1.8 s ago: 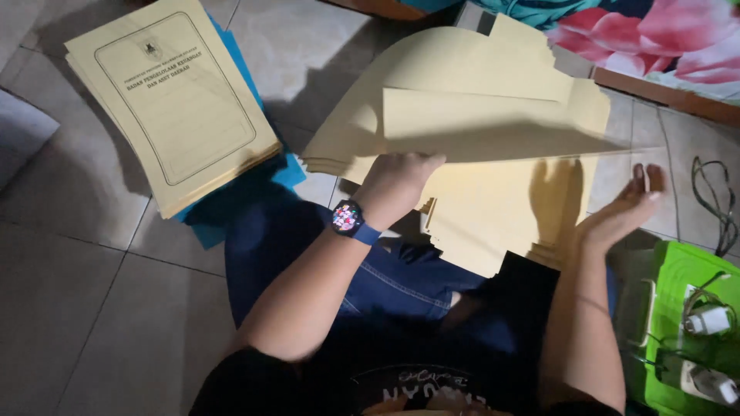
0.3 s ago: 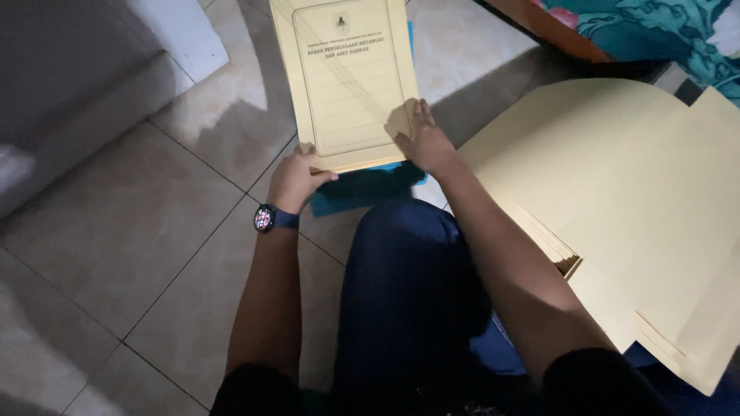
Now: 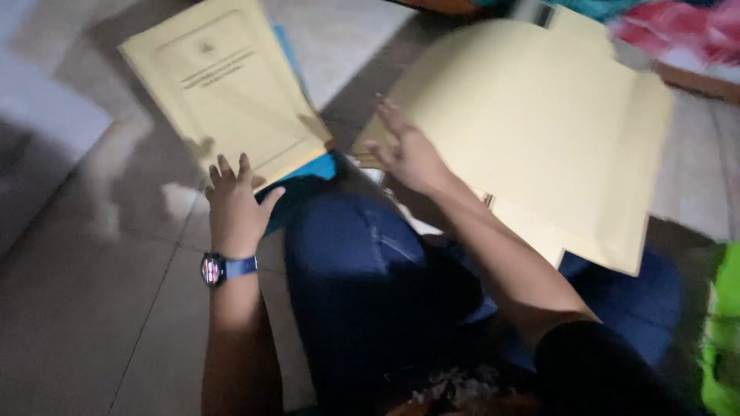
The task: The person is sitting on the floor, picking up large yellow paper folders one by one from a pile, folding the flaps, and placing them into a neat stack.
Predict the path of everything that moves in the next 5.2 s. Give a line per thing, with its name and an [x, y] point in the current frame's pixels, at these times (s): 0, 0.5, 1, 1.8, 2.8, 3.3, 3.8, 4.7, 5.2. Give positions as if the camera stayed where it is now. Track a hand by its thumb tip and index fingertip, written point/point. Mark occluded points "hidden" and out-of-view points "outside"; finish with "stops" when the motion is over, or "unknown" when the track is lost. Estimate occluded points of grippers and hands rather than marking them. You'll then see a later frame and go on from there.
yellow paper folder: [526, 133] [526, 133] [526, 133] [541, 127] [513, 119] [507, 109] [502, 116] [547, 133] [556, 126]
left hand: [289, 189]/[250, 160] [518, 236]/[538, 187] [508, 231]/[541, 174] [557, 175]/[540, 171] [545, 200]/[596, 180] [551, 201]/[586, 189] [543, 208]/[571, 193] [577, 202]/[611, 200] [512, 110]/[504, 110]
right hand: [371, 143]/[378, 105] [539, 251]/[554, 181] [546, 249]/[558, 182] [572, 209]/[582, 176] [600, 192]/[600, 169] [617, 202]/[609, 183] [591, 202]/[594, 182] [734, 165]/[739, 143] [683, 162]/[701, 146]

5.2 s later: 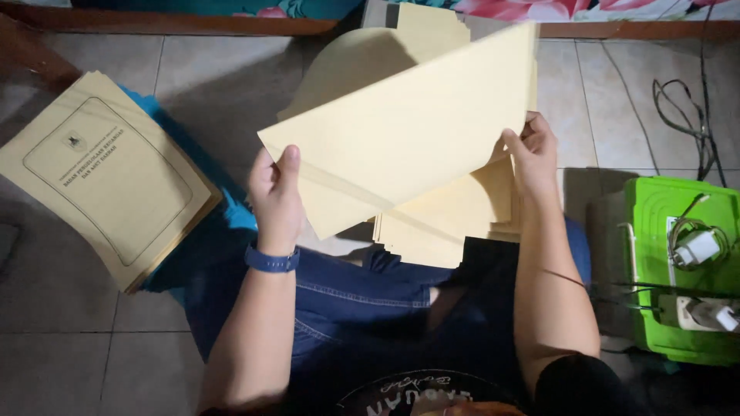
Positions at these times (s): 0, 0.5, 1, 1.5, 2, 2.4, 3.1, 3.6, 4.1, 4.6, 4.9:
yellow paper folder: [405, 129] [389, 152] [392, 167] [391, 165] [406, 135] [304, 68] [146, 179] [126, 175] stops
yellow paper folder: [445, 225] [445, 225] [445, 225] [445, 225] [445, 225] [445, 225] [445, 225] [445, 225] [445, 225] [445, 225] [439, 134]
left hand: [297, 149]/[298, 149] [295, 142]/[288, 134] [340, 164]/[327, 141] [357, 199]/[335, 157] [340, 209]/[357, 197] [166, 176]/[163, 157] [118, 259]/[87, 275] [96, 269]/[66, 269] [383, 189]/[380, 166] [379, 236]/[392, 193] [384, 236]/[395, 202]
right hand: [505, 133]/[512, 115] [474, 133]/[485, 114] [356, 168]/[356, 134] [449, 169]/[479, 145] [490, 138]/[497, 115] [322, 123]/[320, 106] [183, 200]/[181, 178] [211, 212]/[216, 174] [412, 234]/[410, 183] [420, 257]/[410, 192] [431, 237]/[424, 197]

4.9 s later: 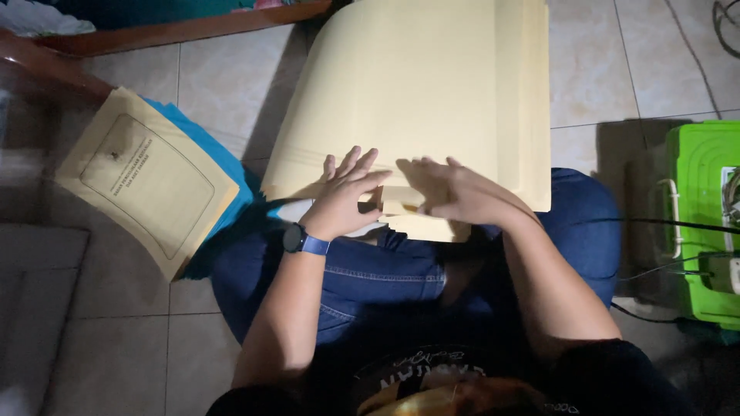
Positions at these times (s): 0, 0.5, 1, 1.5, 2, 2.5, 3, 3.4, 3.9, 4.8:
yellow paper folder: [416, 98] [417, 91] [412, 89] [388, 93] [377, 93] [367, 93] [392, 89] [400, 84] [385, 130] [397, 139]
left hand: [379, 215]/[388, 178] [393, 171]/[383, 181] [410, 184]/[402, 126] [384, 173]/[402, 160] [395, 180]/[427, 159] [398, 187]/[415, 163] [351, 179]/[372, 166] [285, 121]/[282, 101] [323, 137]/[287, 109] [338, 140]/[310, 118]
right hand: [423, 212]/[414, 169] [431, 169]/[435, 155] [428, 176]/[420, 167] [491, 107]/[490, 84] [436, 146]/[443, 106] [427, 28]/outside [528, 67]/[547, 40] [506, 60]/[502, 56] [483, 97]/[487, 87] [422, 76]/[444, 42]

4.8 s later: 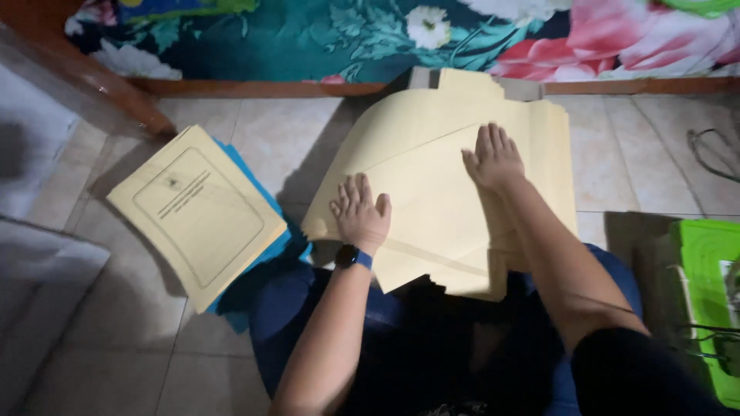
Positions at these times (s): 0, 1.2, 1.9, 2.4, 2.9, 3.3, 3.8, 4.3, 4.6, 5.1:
yellow paper folder: [428, 202] [493, 106] [233, 155] [192, 232] [192, 214] stops
yellow paper folder: [445, 113] [445, 113] [445, 113] [445, 113] [445, 113] [445, 113] [445, 113] [445, 113] [445, 113] [442, 165]
left hand: [386, 196]/[364, 174] [392, 226]/[393, 203] [204, 248]/[170, 225] [227, 304]/[191, 287] [222, 269]/[197, 256] [434, 244]/[431, 209] [425, 272]/[425, 210] [427, 265]/[413, 206] [410, 256]/[406, 211] [408, 250]/[413, 216]
right hand: [464, 152]/[483, 128] [488, 190]/[498, 162] [319, 187]/[321, 173] [264, 244]/[267, 217] [354, 219]/[350, 196] [452, 266]/[449, 207] [448, 278]/[445, 208] [443, 278]/[440, 209] [441, 286]/[439, 217] [462, 224]/[463, 224]

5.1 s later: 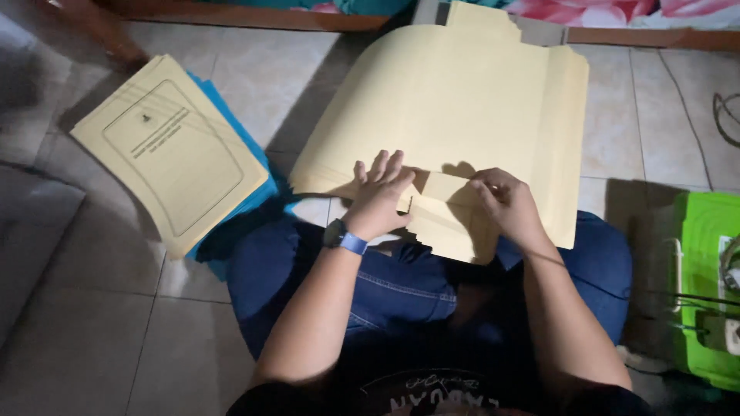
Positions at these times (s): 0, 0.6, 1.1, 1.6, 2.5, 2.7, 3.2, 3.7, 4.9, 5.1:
yellow paper folder: [451, 121] [444, 109] [434, 101] [421, 126] [426, 127] [479, 156] [440, 140] [428, 161] [440, 152] [519, 85]
left hand: [405, 212]/[414, 175] [429, 172]/[420, 178] [419, 168]/[439, 149] [438, 206]/[478, 168] [423, 194]/[453, 184] [381, 203]/[393, 193] [318, 145]/[311, 120] [402, 162]/[378, 128] [399, 217]/[409, 208] [376, 181]/[396, 172]
right hand: [468, 188]/[469, 188] [462, 209]/[462, 164] [547, 161]/[566, 133] [481, 190]/[485, 159] [582, 99]/[578, 87] [607, 133]/[616, 105] [557, 128]/[568, 115] [457, 166]/[449, 135] [568, 142]/[569, 121] [516, 141]/[536, 120]

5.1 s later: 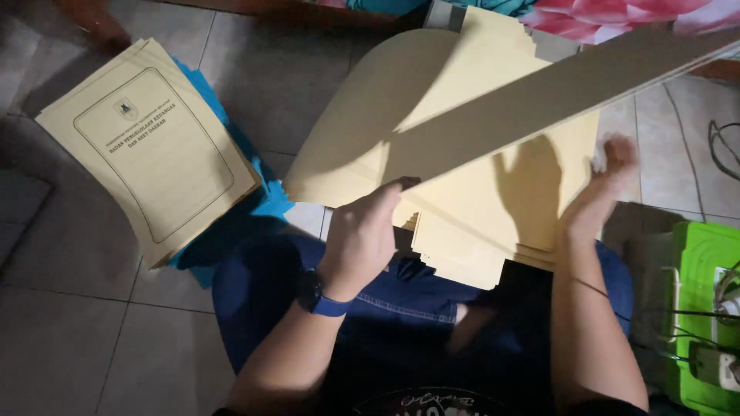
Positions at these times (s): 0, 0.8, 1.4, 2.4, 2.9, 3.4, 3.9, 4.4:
yellow paper folder: [543, 104] [402, 124] [138, 175] [179, 153] stops
yellow paper folder: [462, 196] [462, 196] [462, 196] [462, 196] [544, 139] [502, 134] [494, 139] [502, 133]
left hand: [392, 195]/[413, 187] [337, 196]/[319, 167] [148, 238]/[128, 254] [433, 244]/[442, 196] [440, 242]/[446, 205] [438, 190]/[454, 165] [459, 215]/[452, 193] [434, 188]/[455, 173]
right hand: [525, 156]/[546, 137] [458, 176]/[467, 150] [214, 177]/[208, 144] [466, 262]/[472, 196] [468, 252]/[476, 201] [490, 212]/[491, 188] [471, 231]/[476, 190] [497, 203]/[515, 194]

